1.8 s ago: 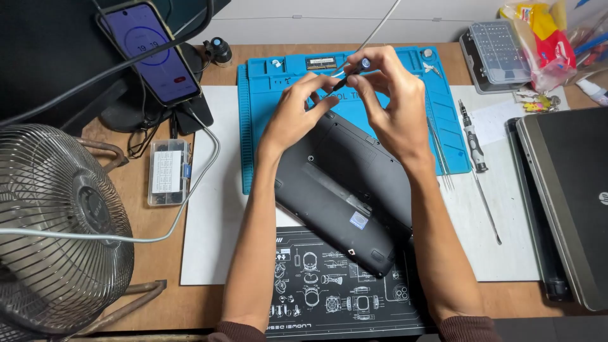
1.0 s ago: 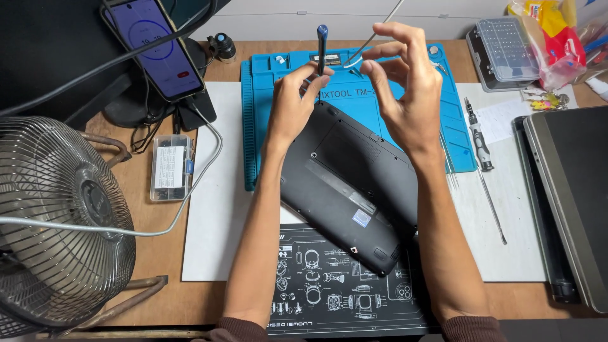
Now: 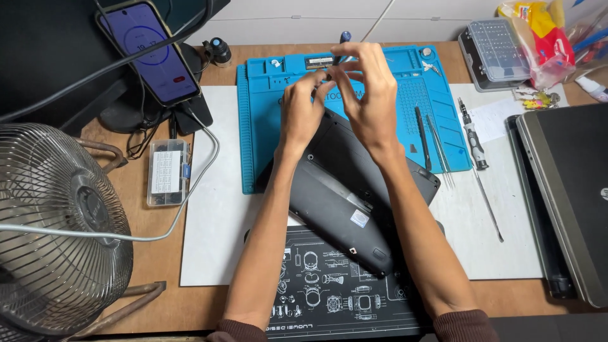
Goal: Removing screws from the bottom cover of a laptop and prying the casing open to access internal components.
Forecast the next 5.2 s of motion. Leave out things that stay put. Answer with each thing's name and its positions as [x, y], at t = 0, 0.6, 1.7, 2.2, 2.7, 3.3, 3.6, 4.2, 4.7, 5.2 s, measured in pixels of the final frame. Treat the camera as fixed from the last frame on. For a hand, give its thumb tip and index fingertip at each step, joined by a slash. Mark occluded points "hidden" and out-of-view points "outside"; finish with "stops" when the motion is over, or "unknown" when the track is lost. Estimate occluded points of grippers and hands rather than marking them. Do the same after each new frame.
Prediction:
black precision screwdriver with blue cap: [333, 68] [324, 71] [318, 69] [321, 71] [323, 71] [317, 57] [321, 50] [335, 29] [316, 57] [319, 72]
left hand: [332, 80]/[333, 77] [331, 80]/[333, 73] [324, 70]/[330, 61] [334, 74]/[325, 68] [339, 78]/[324, 72] [319, 105]/[314, 92] [314, 103]/[311, 106] [324, 97]/[323, 104] [295, 118]/[300, 123] [294, 131]/[290, 134]
right hand: [332, 66]/[331, 55] [317, 36]/[337, 39] [309, 47]/[329, 35] [310, 49]/[328, 45] [317, 45]/[331, 44] [323, 39]/[330, 11] [334, 27]/outside outside [323, 28]/[341, 3] [347, 66]/[356, 12]

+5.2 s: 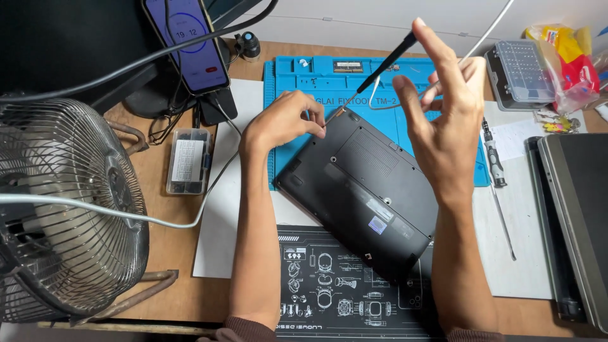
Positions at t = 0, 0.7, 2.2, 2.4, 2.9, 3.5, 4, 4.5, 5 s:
black precision screwdriver with blue cap: [371, 80] [381, 91] [395, 111] [425, 140] [459, 280] [448, 294] [455, 312] [452, 306] [448, 313]
left hand: [323, 134]/[319, 136] [344, 153]/[336, 152] [392, 140]/[392, 144] [412, 156]/[421, 156] [438, 285]/[440, 283] [422, 297]/[434, 293] [447, 324]/[461, 322] [440, 306]/[443, 305] [435, 332]/[451, 309]
right hand: [399, 77]/[419, 25] [386, 89]/[414, 35] [411, 87]/[432, 61] [455, 127]/[483, 112] [489, 292]/[522, 298] [458, 301]/[485, 306] [444, 321]/[487, 334] [464, 321]/[485, 329] [449, 320]/[493, 334]

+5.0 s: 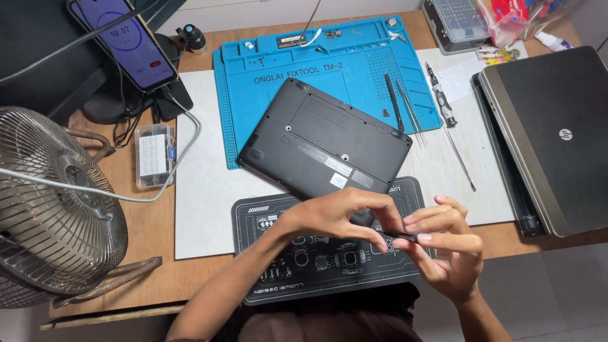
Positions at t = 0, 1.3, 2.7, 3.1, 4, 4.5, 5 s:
black precision screwdriver with blue cap: [394, 235] [412, 208] [453, 116] [448, 116] [447, 110] stops
left hand: [384, 253]/[398, 232] [397, 222]/[411, 214] [441, 123]/[451, 121] [439, 121]/[450, 123] [442, 121]/[450, 116] stops
right hand: [398, 242]/[430, 242] [420, 217]/[452, 210] [464, 102]/[498, 97] [449, 98]/[486, 99] [454, 90]/[482, 88] [461, 82]/[488, 94] [465, 97]/[484, 90]

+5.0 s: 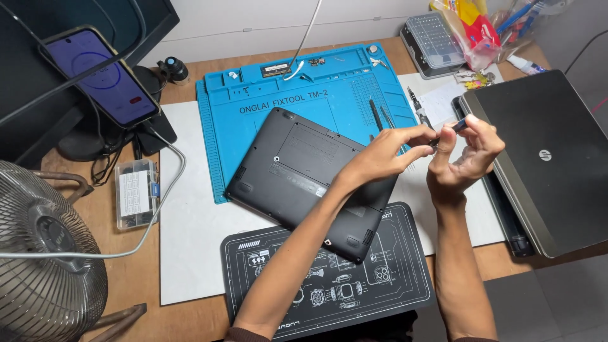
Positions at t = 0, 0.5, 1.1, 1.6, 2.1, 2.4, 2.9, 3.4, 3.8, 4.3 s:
black precision screwdriver with blue cap: [437, 141] [433, 142] [434, 142] [435, 140] [432, 131] [431, 130] [432, 132] [435, 130] [444, 138] [453, 135]
left hand: [430, 149]/[440, 142] [432, 156]/[428, 145] [424, 153]/[424, 154] [424, 154]/[425, 151] [422, 155]/[416, 149] [421, 153]/[415, 148] [422, 152]/[420, 153] [426, 155]/[416, 149] [399, 168]/[402, 150] [397, 159]/[394, 159]
right hand: [452, 128]/[470, 123] [442, 129]/[440, 130] [450, 140]/[431, 135] [448, 141]/[426, 134] [422, 132]/[439, 136] [422, 128]/[437, 133] [419, 128]/[442, 130] [422, 125]/[430, 127] [455, 129]/[444, 117] [467, 130]/[464, 116]

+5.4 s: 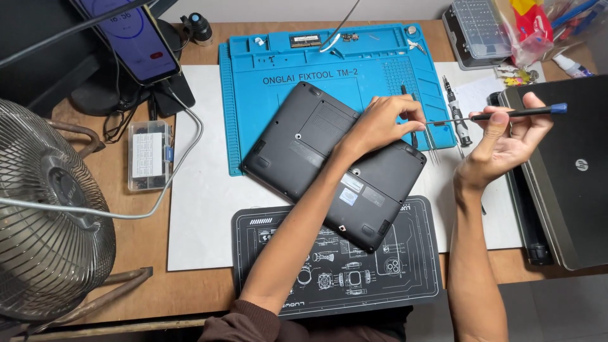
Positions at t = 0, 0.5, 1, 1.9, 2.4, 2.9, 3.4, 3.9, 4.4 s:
black precision screwdriver with blue cap: [489, 116] [434, 101] [305, 102] [299, 103] [302, 105] [304, 103] [301, 99] [301, 101] [314, 99]
left hand: [424, 127]/[419, 129] [301, 83]/[306, 88] [270, 102]/[277, 108] [275, 107]/[282, 106] stops
right hand: [503, 110]/[528, 98] [452, 93]/[512, 65] [305, 90]/[327, 61] [306, 93]/[311, 79] [301, 98]/[316, 75] [308, 91]/[323, 71] [304, 87]/[317, 64] [301, 89]/[315, 66] [308, 75]/[310, 82]

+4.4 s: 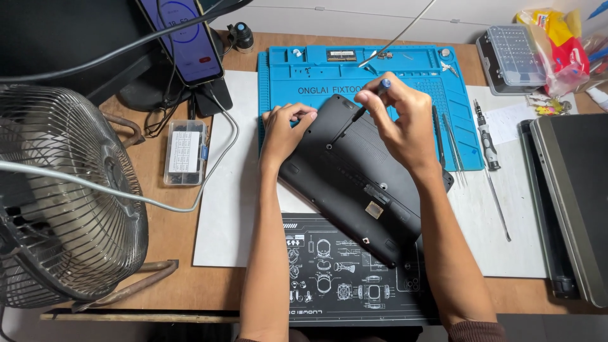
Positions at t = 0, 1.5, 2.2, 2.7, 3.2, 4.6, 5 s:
black precision screwdriver with blue cap: [360, 112] [348, 89] [352, 90] [360, 89] [359, 82] [363, 82] [368, 87]
left hand: [315, 115]/[316, 114] [298, 101]/[302, 97] [294, 96]/[296, 104] [297, 98]/[297, 106] [294, 96]/[294, 109] [294, 96]/[295, 109] [289, 96]/[305, 104]
right hand: [357, 90]/[357, 96] [375, 77]/[360, 78] [386, 76]/[366, 76] [387, 72]/[378, 72] [383, 75]/[390, 67] [389, 72]/[392, 64] [389, 72]/[429, 46]

